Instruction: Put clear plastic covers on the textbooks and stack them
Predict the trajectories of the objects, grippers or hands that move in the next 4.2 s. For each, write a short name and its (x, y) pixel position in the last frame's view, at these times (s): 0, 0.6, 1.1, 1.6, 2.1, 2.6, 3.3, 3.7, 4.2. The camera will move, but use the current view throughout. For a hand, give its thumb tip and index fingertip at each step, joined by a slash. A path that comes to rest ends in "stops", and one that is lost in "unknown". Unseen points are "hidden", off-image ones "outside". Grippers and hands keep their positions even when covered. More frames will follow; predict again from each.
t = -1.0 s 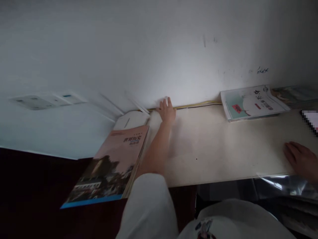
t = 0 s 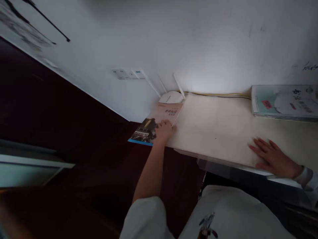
pink textbook with blue stripe: (157, 123) hidden hidden (264, 152) (264, 150) (253, 146) (247, 146) (254, 152) (255, 154)
right hand: (255, 164)/(249, 147) (256, 163)/(250, 146) (255, 161)/(249, 145) (269, 149)/(259, 134) (280, 146)/(269, 135) (284, 149)/(280, 151) (280, 149)/(279, 152) (286, 151)/(284, 150) (296, 152)/(294, 150)

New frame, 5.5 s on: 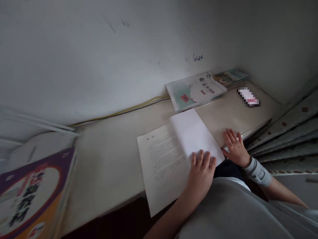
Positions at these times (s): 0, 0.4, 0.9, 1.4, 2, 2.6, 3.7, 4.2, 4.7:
pink textbook with blue stripe: (180, 156) (181, 156) (182, 157) (185, 153) (189, 151) (192, 152) (194, 155) (199, 153) (200, 137)
clear plastic book cover: (224, 133) (224, 133) (228, 136) (226, 134) (232, 134) (232, 131) (239, 138) (241, 127) (221, 105)
left hand: (212, 166)/(214, 160) (213, 166)/(216, 161) (218, 161)/(220, 155) (227, 162)/(228, 155) (224, 155)/(228, 149) (204, 111)/(205, 112) (206, 106)/(207, 106) (210, 100)/(210, 101) (173, 94)/(174, 98)
right hand: (224, 147)/(224, 134) (228, 143)/(224, 136) (232, 141)/(230, 143) (230, 141)/(228, 143) (230, 145)/(229, 148) (229, 145)/(227, 147) (237, 101)/(229, 107) (228, 90)/(224, 94) (259, 128)/(235, 120)

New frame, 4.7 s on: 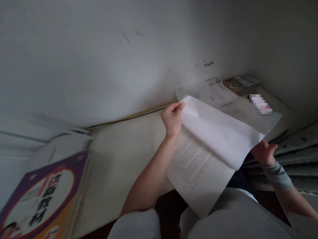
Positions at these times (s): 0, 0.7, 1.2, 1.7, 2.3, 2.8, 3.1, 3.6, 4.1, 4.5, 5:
pink textbook with blue stripe: (210, 149) (196, 143) (194, 146) (192, 146) (193, 147) (200, 145) (196, 142) (199, 142) (193, 142) (197, 139) (194, 138)
clear plastic book cover: (234, 116) (187, 97) (180, 100) (176, 98) (179, 99) (182, 100) (179, 96) (184, 106) (180, 109) (184, 107) (182, 108)
left hand: (184, 103)/(184, 106) (151, 126)/(142, 129) (150, 129)/(152, 133) (141, 129)/(146, 138) (141, 131)/(149, 137) (163, 141)/(162, 138) (160, 129)/(159, 135) (166, 131)/(165, 127) (154, 127)/(157, 134) (169, 135)/(166, 132) (157, 134)/(158, 142)
right hand: (277, 144)/(247, 131) (222, 110)/(224, 109) (216, 112)/(225, 117) (222, 110)/(221, 108) (221, 110)/(224, 118) (220, 103)/(225, 112) (215, 113)/(215, 113) (210, 101)/(217, 108) (211, 107)/(220, 113) (216, 100)/(221, 110) (216, 113)/(218, 117)

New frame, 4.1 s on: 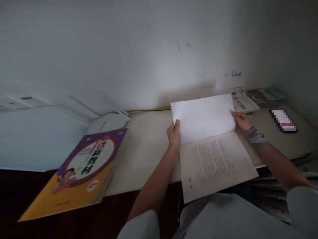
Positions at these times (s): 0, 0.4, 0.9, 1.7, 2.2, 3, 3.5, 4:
clear plastic book cover: (204, 110) (208, 108) (206, 109) (208, 114) (207, 118) (207, 118) (202, 108) (210, 110)
left hand: (180, 120)/(180, 127) (191, 130)/(188, 127) (181, 127)/(179, 134) (189, 130)/(185, 127) (187, 128)/(186, 130) (186, 126)/(182, 132) (179, 123)/(178, 127) (215, 92)/(212, 86)
right hand: (232, 112)/(239, 120) (238, 107)/(241, 117) (236, 118)/(236, 123) (233, 116)/(236, 122) (230, 113)/(236, 119) (232, 114)/(236, 120) (234, 114)/(237, 119) (235, 119)/(233, 120)

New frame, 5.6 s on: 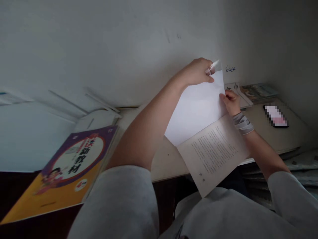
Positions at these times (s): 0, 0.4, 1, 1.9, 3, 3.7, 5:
pink textbook with blue stripe: (205, 133) (207, 133) (220, 140) (217, 148) (219, 148) (213, 150) (218, 137)
clear plastic book cover: (204, 96) (203, 101) (236, 124) (217, 144) (219, 146) (212, 147) (217, 131)
right hand: (221, 94)/(222, 98) (220, 97)/(220, 101) (256, 92)/(256, 93) (222, 171)/(213, 163) (218, 162)/(211, 160) (227, 165)/(219, 156) (253, 128)/(236, 125)

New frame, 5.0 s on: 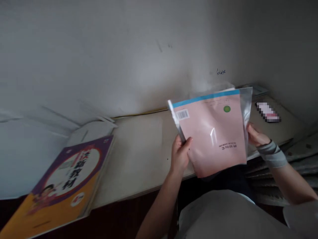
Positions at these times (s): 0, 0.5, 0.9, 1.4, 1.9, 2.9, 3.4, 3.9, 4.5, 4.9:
pink textbook with blue stripe: (214, 134) (205, 152) (206, 149) (206, 148) (206, 145) (209, 140) (209, 146) (209, 146) (208, 147) (207, 153)
clear plastic book cover: (214, 129) (206, 149) (207, 146) (208, 148) (207, 146) (210, 140) (211, 146) (211, 147) (210, 146) (207, 152)
left hand: (194, 139)/(190, 132) (173, 164)/(163, 158) (175, 144)/(178, 141) (180, 150)/(181, 155) (180, 148)/(180, 153) (174, 144)/(177, 147) (201, 132)/(201, 123) (187, 143)/(185, 134) (182, 140)/(182, 139) (187, 147)/(187, 140)
right hand: (246, 123)/(231, 123) (204, 125)/(199, 120) (199, 126)/(201, 126) (193, 125)/(199, 126) (182, 171)/(177, 167) (172, 183)/(172, 177) (205, 131)/(203, 124) (229, 134)/(230, 125) (226, 135)/(228, 126) (210, 168)/(206, 155)

